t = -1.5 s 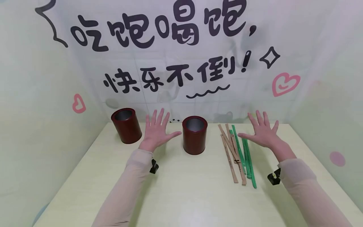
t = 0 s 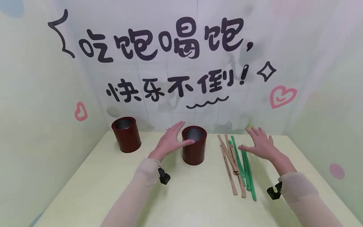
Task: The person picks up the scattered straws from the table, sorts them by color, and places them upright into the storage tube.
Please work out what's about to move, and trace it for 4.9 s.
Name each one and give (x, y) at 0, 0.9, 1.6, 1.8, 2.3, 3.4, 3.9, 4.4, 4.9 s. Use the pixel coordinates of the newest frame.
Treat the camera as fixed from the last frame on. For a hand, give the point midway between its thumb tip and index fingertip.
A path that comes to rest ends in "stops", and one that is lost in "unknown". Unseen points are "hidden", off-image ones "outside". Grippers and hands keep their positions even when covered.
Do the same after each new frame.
green wrapped straw: (249, 173) (249, 173) (249, 173) (249, 173) (249, 173) (249, 169) (250, 167) (249, 152) (240, 130)
right hand: (237, 138) (237, 139) (239, 139) (240, 141) (245, 147) (243, 166) (244, 162) (244, 147) (237, 129)

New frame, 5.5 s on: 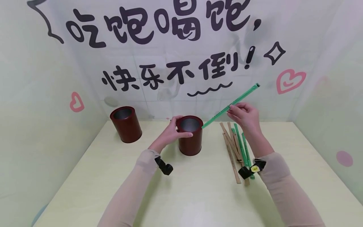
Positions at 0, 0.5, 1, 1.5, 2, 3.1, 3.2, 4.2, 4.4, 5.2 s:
green wrapped straw: (230, 106) (204, 119) (197, 122) stops
green wrapped straw: (247, 154) (247, 154) (247, 154) (247, 154) (248, 155) (250, 133) (249, 127) (214, 111) (204, 124) (197, 128)
right hand: (227, 106) (211, 110) (231, 119) (246, 131) (243, 148) (245, 129) (245, 125) (207, 113) (204, 117) (231, 124)

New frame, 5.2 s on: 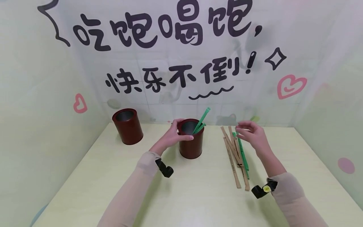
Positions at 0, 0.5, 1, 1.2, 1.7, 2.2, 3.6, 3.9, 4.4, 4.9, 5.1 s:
green wrapped straw: (242, 150) (242, 150) (242, 150) (242, 148) (241, 149) (244, 138) (203, 124) (206, 123) stops
right hand: (232, 127) (241, 135) (240, 144) (239, 150) (237, 155) (239, 143) (201, 116) (214, 116) (236, 130) (234, 150) (234, 151)

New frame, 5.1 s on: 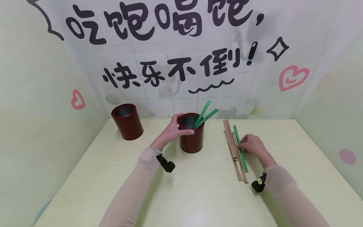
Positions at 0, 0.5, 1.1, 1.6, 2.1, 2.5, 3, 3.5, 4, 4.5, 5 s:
dark red storage tube: (128, 122) (128, 122) (128, 122) (128, 122) (128, 122) (128, 122) (128, 122) (128, 122) (129, 122) (138, 126) (152, 131)
green wrapped straw: (241, 148) (245, 142) (247, 120) (244, 100) (218, 110) (208, 114) stops
left hand: (183, 122) (183, 122) (185, 121) (189, 117) (185, 113) (163, 103) (127, 101) (115, 110) (117, 112) (128, 117) (142, 119)
right hand: (234, 146) (238, 138) (240, 120) (232, 102) (212, 104) (219, 107) (233, 119) (239, 127) (236, 135) (234, 148) (234, 152)

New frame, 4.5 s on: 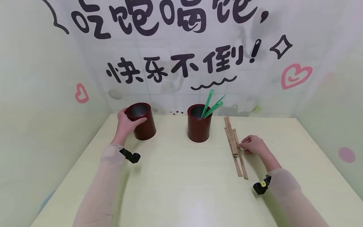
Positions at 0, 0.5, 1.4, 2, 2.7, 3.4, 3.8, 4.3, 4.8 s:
dark red storage tube: (141, 122) (155, 126) (176, 136) (179, 137) stops
brown paper-wrapped straw: (240, 153) (242, 153) (231, 116) (196, 117) (188, 128) stops
brown paper-wrapped straw: (231, 136) (231, 136) (231, 136) (231, 136) (231, 136) (231, 135) (230, 135) (241, 118) (244, 97)
left hand: (131, 113) (145, 115) (169, 124) (172, 126) stops
right hand: (235, 145) (235, 149) (226, 112) (194, 109) (233, 117) (229, 147) (230, 145) (237, 133) (229, 122)

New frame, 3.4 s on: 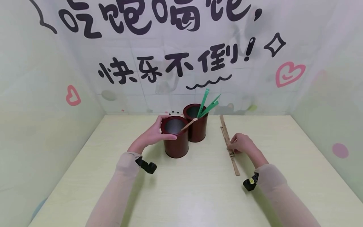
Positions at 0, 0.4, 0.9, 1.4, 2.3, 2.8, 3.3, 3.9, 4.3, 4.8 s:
brown paper-wrapped straw: (227, 134) (226, 134) (237, 117) (239, 96) (198, 101) (190, 112) (186, 125) stops
right hand: (225, 146) (226, 145) (233, 132) (225, 121) (179, 111) (182, 110) (195, 114) (217, 129) (222, 141) (223, 145)

